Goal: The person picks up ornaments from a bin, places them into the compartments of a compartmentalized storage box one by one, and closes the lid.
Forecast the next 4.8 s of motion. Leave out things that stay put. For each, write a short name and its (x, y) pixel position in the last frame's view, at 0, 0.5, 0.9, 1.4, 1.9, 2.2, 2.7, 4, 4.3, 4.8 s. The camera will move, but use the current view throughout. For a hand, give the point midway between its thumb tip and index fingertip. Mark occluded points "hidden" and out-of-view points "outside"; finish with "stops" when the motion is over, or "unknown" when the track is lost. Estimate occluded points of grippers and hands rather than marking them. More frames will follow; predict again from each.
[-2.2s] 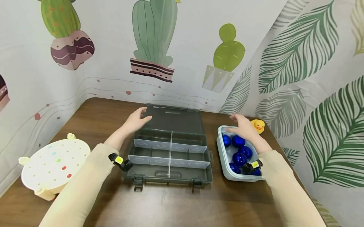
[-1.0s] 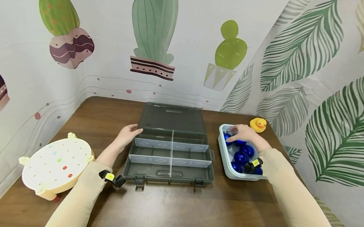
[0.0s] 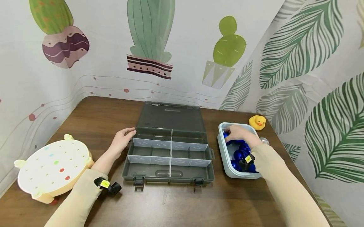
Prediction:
matte blue ball ornament: (227, 137) (228, 134) (230, 131) (230, 124) (202, 113) (182, 113) (164, 123) (155, 132) (155, 133) (163, 136)
right hand: (226, 137) (227, 135) (230, 131) (229, 122) (201, 113) (181, 112) (163, 123) (153, 132) stops

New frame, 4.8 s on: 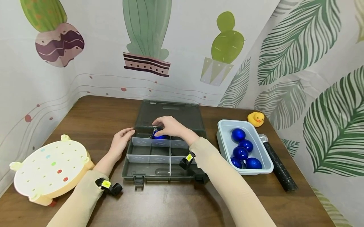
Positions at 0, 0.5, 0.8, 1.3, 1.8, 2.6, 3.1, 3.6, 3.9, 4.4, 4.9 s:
matte blue ball ornament: (238, 135) (238, 135) (238, 135) (238, 135) (238, 135) (237, 135) (235, 135) (234, 135) (234, 135) (235, 131) (232, 121)
right hand: (154, 130) (172, 114) (193, 109) (225, 118) (238, 129) (238, 134) (236, 135) (234, 135) (235, 135) (235, 131) (232, 121)

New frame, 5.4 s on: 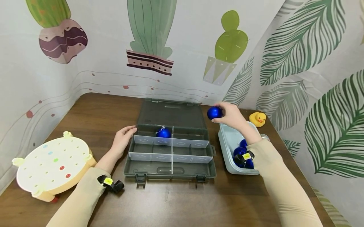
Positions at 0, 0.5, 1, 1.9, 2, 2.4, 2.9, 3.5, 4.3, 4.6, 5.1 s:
matte blue ball ornament: (214, 113) (195, 122) (192, 130) (189, 131) (186, 134) stops
right hand: (214, 113) (193, 122) (189, 131) (186, 133) (186, 133) (188, 131) (202, 114) (230, 114) (243, 137) (244, 143) (245, 145)

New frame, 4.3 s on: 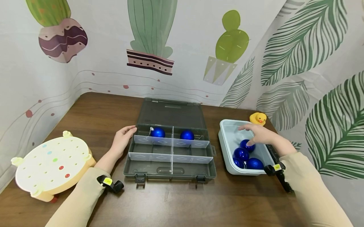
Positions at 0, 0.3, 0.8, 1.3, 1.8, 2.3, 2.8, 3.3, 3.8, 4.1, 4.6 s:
glossy blue ball ornament: (247, 146) (247, 146) (247, 146) (245, 145) (245, 144) (244, 142) (241, 130) (224, 118) (194, 114) (175, 116) (153, 132)
right hand: (244, 138) (244, 143) (245, 146) (246, 148) (246, 148) (246, 145) (240, 132) (222, 119) (191, 115) (172, 117) (149, 134)

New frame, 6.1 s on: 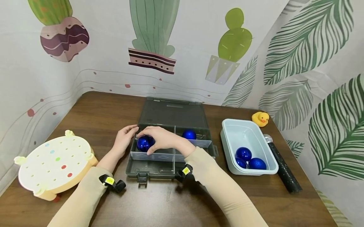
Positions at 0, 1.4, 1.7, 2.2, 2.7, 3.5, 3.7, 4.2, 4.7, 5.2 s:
right hand: (142, 145) (159, 122) (182, 112) (219, 115) (237, 131) (240, 150) (241, 152) (241, 157) (242, 158) (241, 153)

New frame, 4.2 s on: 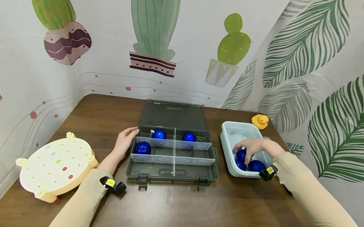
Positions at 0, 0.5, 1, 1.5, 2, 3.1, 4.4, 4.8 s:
glossy blue ball ornament: (242, 156) (242, 155) (243, 152) (243, 138) (229, 124) (176, 127) (163, 145) (163, 146)
right hand: (240, 159) (241, 159) (241, 155) (241, 141) (226, 124) (171, 127) (158, 147) (158, 148)

